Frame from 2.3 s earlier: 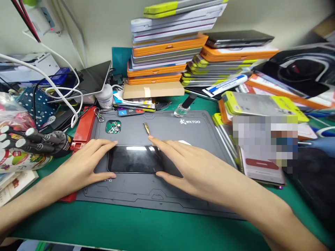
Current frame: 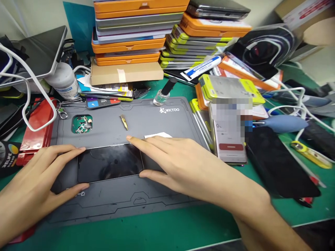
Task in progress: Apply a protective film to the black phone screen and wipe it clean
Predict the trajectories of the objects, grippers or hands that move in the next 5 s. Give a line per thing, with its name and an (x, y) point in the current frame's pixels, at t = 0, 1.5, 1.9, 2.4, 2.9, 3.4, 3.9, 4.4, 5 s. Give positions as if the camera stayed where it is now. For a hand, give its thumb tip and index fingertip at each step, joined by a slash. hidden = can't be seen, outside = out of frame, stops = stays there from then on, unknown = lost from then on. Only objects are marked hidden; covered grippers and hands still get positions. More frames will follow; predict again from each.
white cleaning wipe: (158, 135) (158, 135) (158, 135) (158, 135) (158, 135) (158, 135) (158, 135) (148, 148) (124, 167)
left hand: (82, 184)/(83, 149) (84, 186)/(79, 152) (83, 182)/(79, 151) (80, 178)/(83, 150) (86, 183)/(85, 145) (86, 183)/(83, 150) (53, 175)/(77, 155) outside/(38, 147) (37, 171)/(55, 182)
right hand: (142, 168)/(129, 140) (141, 170)/(127, 144) (142, 171)/(127, 142) (140, 168)/(127, 138) (141, 169)/(126, 135) (144, 176)/(126, 133) (150, 141)/(139, 133) (155, 153)/(150, 149) (133, 177)/(126, 171)

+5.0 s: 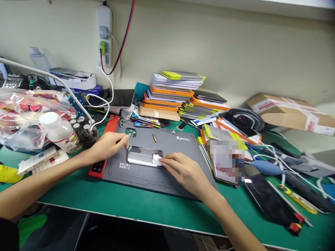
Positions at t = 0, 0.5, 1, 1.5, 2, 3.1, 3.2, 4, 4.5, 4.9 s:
white cleaning wipe: (157, 160) (151, 154) (132, 149) (154, 159) (144, 154) (162, 151) (162, 150) (163, 151) (162, 164) (148, 164)
left hand: (130, 137)/(125, 150) (131, 143)/(134, 142) (130, 140)/(134, 142) (135, 143)/(133, 146) (139, 139)/(136, 145) (140, 139)/(136, 141) (140, 140)/(137, 143) (139, 143)/(138, 144) (141, 144)/(140, 147) (141, 145)/(141, 147)
right hand: (165, 163)/(160, 161) (159, 159)/(152, 156) (137, 159)/(133, 155) (162, 167)/(155, 161) (146, 164)/(144, 159) (165, 150)/(164, 157) (166, 150)/(166, 156) (170, 156)/(166, 157) (169, 169)/(164, 167) (154, 172)/(150, 168)

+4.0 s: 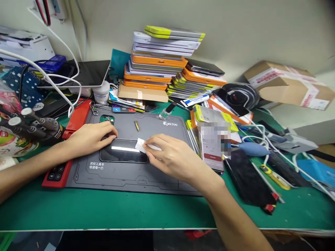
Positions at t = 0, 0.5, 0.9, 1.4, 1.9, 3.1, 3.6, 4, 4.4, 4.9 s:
white cleaning wipe: (141, 146) (137, 161) (120, 165) (107, 163) (104, 165) (92, 164) (108, 145) (100, 151) (109, 143) (132, 146)
left hand: (113, 138)/(114, 138) (115, 139)/(116, 142) (115, 140)/(118, 141) (114, 140)/(116, 142) (108, 131)/(113, 130) (101, 125)/(110, 127) (103, 125)/(107, 130) stops
right hand: (148, 152)/(145, 152) (146, 169)/(141, 166) (128, 174)/(123, 169) (117, 174)/(112, 167) (114, 176)/(106, 166) (101, 179)/(94, 165) (102, 152)/(100, 145) (102, 160)/(100, 150) (117, 153)/(112, 143) (142, 157)/(132, 143)

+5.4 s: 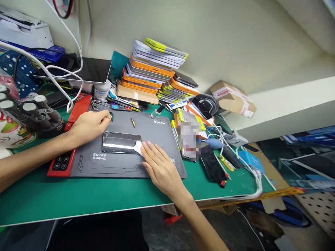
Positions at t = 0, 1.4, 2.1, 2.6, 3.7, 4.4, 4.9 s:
white cleaning wipe: (139, 147) (161, 133) stops
left hand: (107, 118)/(106, 125) (121, 151)/(128, 137) (120, 151)/(132, 139) (121, 152)/(129, 142) (122, 153)/(128, 139) stops
right hand: (145, 162)/(141, 146) (144, 142)/(139, 139) (146, 149)/(140, 144) (147, 149)/(140, 145) (146, 154)/(140, 146) (149, 153)/(140, 145) (150, 152)/(141, 145)

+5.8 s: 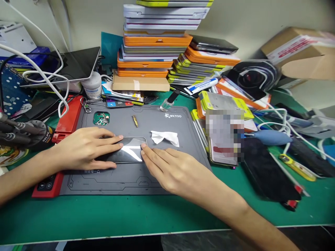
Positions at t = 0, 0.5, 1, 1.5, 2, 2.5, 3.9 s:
clear screen protector: (126, 149) (125, 149) (124, 149) (125, 148) (124, 146) (127, 135) (124, 122)
left hand: (115, 164)/(123, 146) (115, 164)/(123, 145) (116, 163)/(123, 143) (115, 164)/(124, 146) (113, 155)/(125, 142) (109, 131)/(115, 129) (103, 122)/(108, 105)
right hand: (156, 161)/(142, 152) (155, 159)/(142, 153) (155, 160)/(143, 152) (156, 159)/(143, 152) (153, 153)/(146, 148) (156, 132)/(147, 132) (155, 126)/(147, 117)

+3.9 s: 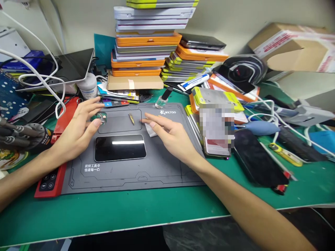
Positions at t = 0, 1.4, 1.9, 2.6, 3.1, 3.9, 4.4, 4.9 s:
yellow squeeze bottle: hidden hidden hidden hidden outside (100, 159) (116, 153) (110, 154)
left hand: (100, 122)/(105, 106) (95, 122)/(107, 115) (102, 138)/(99, 145) outside unknown
right hand: (150, 123)/(143, 115) (161, 118)/(152, 112) (155, 125)/(149, 120) (151, 131)/(146, 124) (153, 128)/(144, 120) (157, 128)/(146, 118) stops

